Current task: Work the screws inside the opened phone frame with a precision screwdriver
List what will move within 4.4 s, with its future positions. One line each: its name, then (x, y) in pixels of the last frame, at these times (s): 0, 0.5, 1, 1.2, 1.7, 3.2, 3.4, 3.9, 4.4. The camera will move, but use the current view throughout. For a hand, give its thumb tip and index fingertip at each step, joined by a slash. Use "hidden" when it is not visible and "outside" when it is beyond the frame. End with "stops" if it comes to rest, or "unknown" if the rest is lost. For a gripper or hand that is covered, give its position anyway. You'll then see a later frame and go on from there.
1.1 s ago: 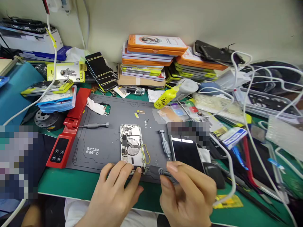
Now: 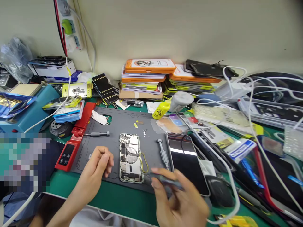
gray precision screwdriver: (164, 181) (150, 175) (149, 172) (149, 170) (150, 171) (147, 169) (146, 168) (144, 168) (142, 167)
left hand: (107, 151)/(109, 162) (118, 166)/(120, 170) (119, 169)/(121, 172) (120, 168)/(122, 173) (119, 168)/(123, 171) (118, 169)/(122, 170) (119, 170)/(122, 171) (119, 171)/(121, 171) (121, 173)/(120, 174)
right hand: (154, 177)/(170, 168) (149, 175)/(171, 160) (146, 173)/(164, 154) (150, 172)/(161, 151) (147, 174)/(164, 155) (147, 170)/(158, 153) (148, 168)/(158, 153) (146, 168)/(154, 152) (143, 165)/(151, 153)

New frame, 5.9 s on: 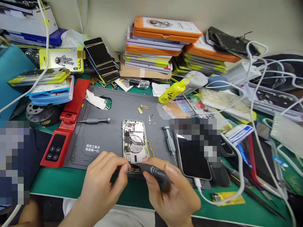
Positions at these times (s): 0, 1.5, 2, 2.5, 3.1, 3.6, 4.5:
left hand: (123, 162)/(128, 171) (122, 168)/(122, 180) (122, 167)/(122, 180) (134, 176)/(136, 168) (135, 181)/(137, 172) (134, 176)/(136, 172) (130, 176)/(131, 187)

